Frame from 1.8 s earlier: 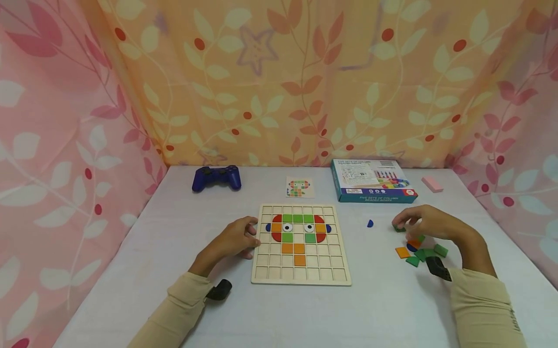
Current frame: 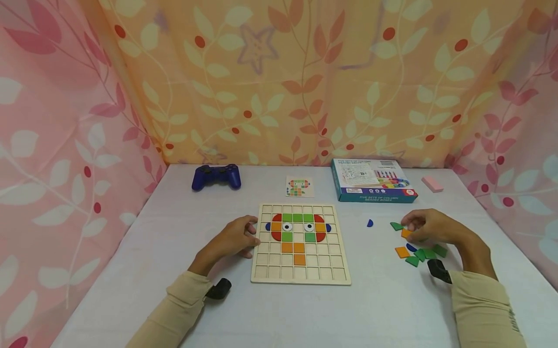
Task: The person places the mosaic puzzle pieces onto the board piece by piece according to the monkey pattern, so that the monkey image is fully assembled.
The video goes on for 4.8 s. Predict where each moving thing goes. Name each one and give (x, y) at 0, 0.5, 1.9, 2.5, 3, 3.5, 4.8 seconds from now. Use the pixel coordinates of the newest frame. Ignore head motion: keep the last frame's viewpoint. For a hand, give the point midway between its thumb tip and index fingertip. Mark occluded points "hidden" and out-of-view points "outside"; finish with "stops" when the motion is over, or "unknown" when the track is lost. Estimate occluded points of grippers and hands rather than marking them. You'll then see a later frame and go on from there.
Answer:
orange square tile: (406, 234) (391, 227) (309, 256) (300, 269) stops
right hand: (405, 234) (389, 228) (306, 259) (297, 273) (295, 275) (297, 275) (381, 246)

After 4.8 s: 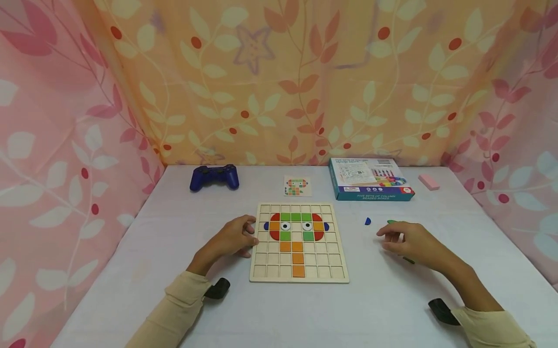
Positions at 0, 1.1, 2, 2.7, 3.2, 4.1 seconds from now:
green square tile: hidden (427, 250) (404, 245) (346, 238) (316, 242) (287, 254)
right hand: (379, 244) (425, 252) (402, 247) (344, 241) (313, 246) (283, 258)

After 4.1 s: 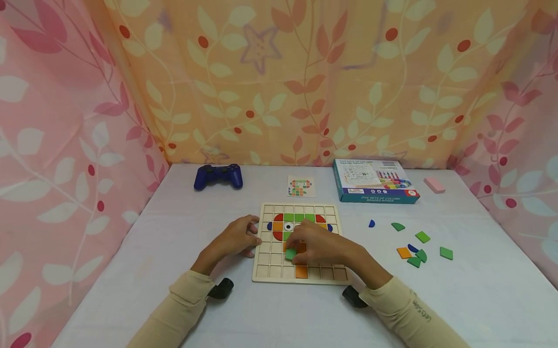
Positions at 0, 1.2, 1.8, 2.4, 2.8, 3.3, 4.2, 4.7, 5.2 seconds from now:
green square tile: (446, 253) (446, 253) (446, 253) (446, 253) (446, 253) (446, 252) (422, 248) (377, 244) (337, 247)
right hand: (286, 259) (304, 251) (347, 241) (403, 245) (433, 250) (446, 254) (419, 252) (374, 249) (334, 251)

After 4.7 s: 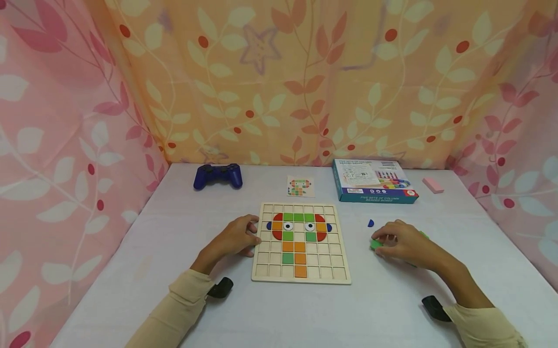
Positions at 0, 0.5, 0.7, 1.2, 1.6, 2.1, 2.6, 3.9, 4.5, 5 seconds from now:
green square tile: (376, 244) (337, 246) (322, 248) (299, 256) (289, 263) (287, 269) stops
right hand: (373, 249) (334, 250) (318, 253) (294, 262) (284, 269) (283, 274) (285, 269) (373, 220) (394, 226) (396, 229)

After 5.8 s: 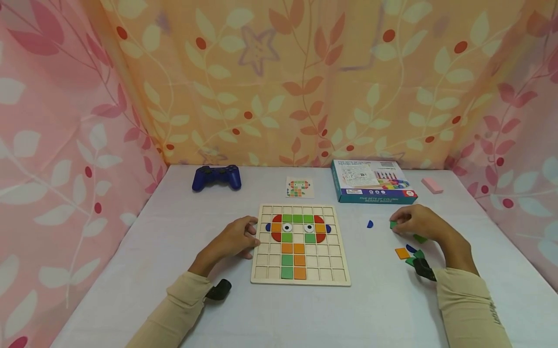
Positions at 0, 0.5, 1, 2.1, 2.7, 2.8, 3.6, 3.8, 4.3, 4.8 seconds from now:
green quarter-circle tile: (393, 224) (377, 224) (344, 235) (311, 259) stops
right hand: (393, 229) (374, 226) (342, 238) (307, 264) (308, 264) (308, 263) (338, 242) (351, 243) (389, 241) (416, 243)

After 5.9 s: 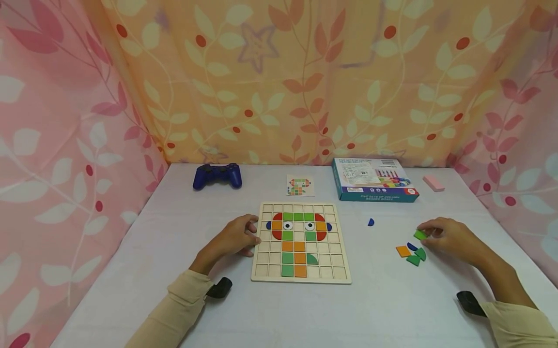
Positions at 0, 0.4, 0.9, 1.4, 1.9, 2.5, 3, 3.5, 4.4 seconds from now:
lime green square tile: (420, 235) (408, 232) (370, 232) (332, 233) (308, 237) (284, 248) (275, 255) stops
right hand: (422, 239) (407, 236) (368, 235) (330, 235) (305, 242) (281, 253) (272, 260) (271, 263) (326, 246)

